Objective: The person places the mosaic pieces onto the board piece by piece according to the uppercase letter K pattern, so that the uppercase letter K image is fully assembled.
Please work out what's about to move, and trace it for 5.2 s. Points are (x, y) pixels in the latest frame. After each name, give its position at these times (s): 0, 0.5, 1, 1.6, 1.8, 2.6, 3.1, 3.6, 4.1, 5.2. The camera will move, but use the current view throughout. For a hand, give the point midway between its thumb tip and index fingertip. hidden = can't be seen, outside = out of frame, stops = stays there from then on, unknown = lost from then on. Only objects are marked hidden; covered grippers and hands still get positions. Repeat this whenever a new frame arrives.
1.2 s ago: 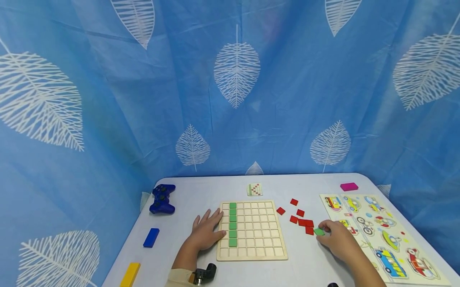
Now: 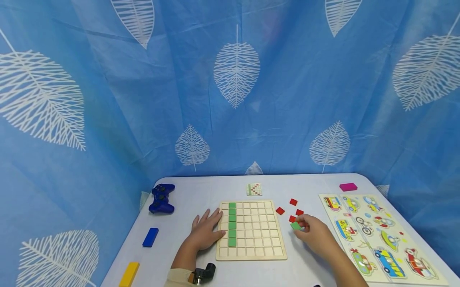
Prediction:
green square tile: (295, 226) (260, 236) (237, 245) (235, 250) stops
right hand: (296, 228) (260, 238) (238, 250) (236, 256) (237, 255) (235, 254) (234, 255) (235, 255) (245, 238) (282, 214)

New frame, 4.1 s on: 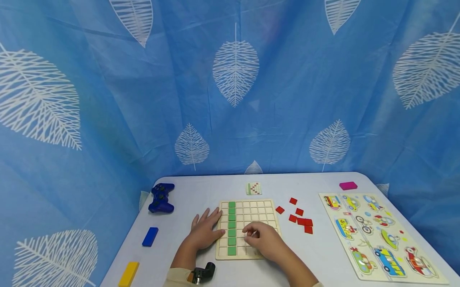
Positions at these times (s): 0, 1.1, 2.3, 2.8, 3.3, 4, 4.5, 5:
red square tile: (280, 210) (280, 210) (282, 208) (268, 206) (248, 214) (241, 223) stops
right hand: (245, 237) (282, 213) (285, 211) (270, 209) (249, 216) (245, 226) stops

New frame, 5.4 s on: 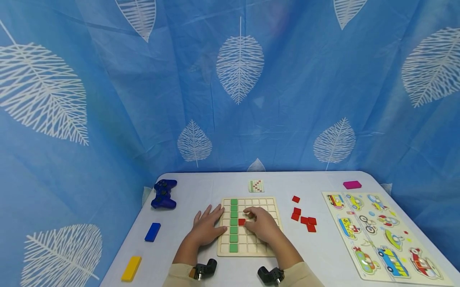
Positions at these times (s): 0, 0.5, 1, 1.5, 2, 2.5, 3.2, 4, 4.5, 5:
red square tile: (296, 199) (296, 199) (296, 200) (296, 199) (295, 199) (288, 195) (253, 206) (250, 215) stops
right hand: (246, 219) (275, 201) (301, 197) (300, 202) (299, 202) (290, 197) (256, 208) (252, 217) stops

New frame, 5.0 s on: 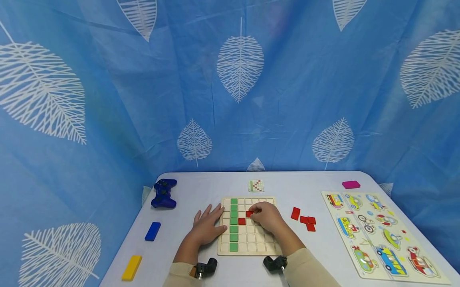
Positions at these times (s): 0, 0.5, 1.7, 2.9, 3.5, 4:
red square tile: (295, 216) (295, 216) (293, 215) (293, 214) (269, 206) (256, 203)
right hand: (251, 215) (251, 214) (295, 218) (294, 217) (270, 208) (257, 205)

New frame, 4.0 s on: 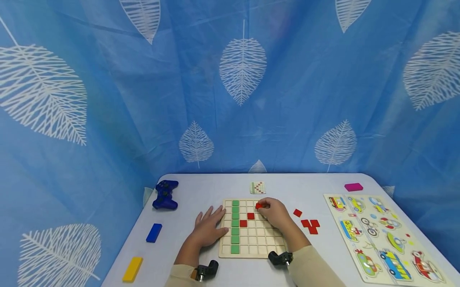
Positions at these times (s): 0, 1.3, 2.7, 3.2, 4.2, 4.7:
red square tile: (298, 213) (298, 213) (298, 213) (298, 214) (298, 211) (284, 203)
right hand: (259, 208) (259, 210) (299, 210) (300, 214) (299, 213) (286, 206)

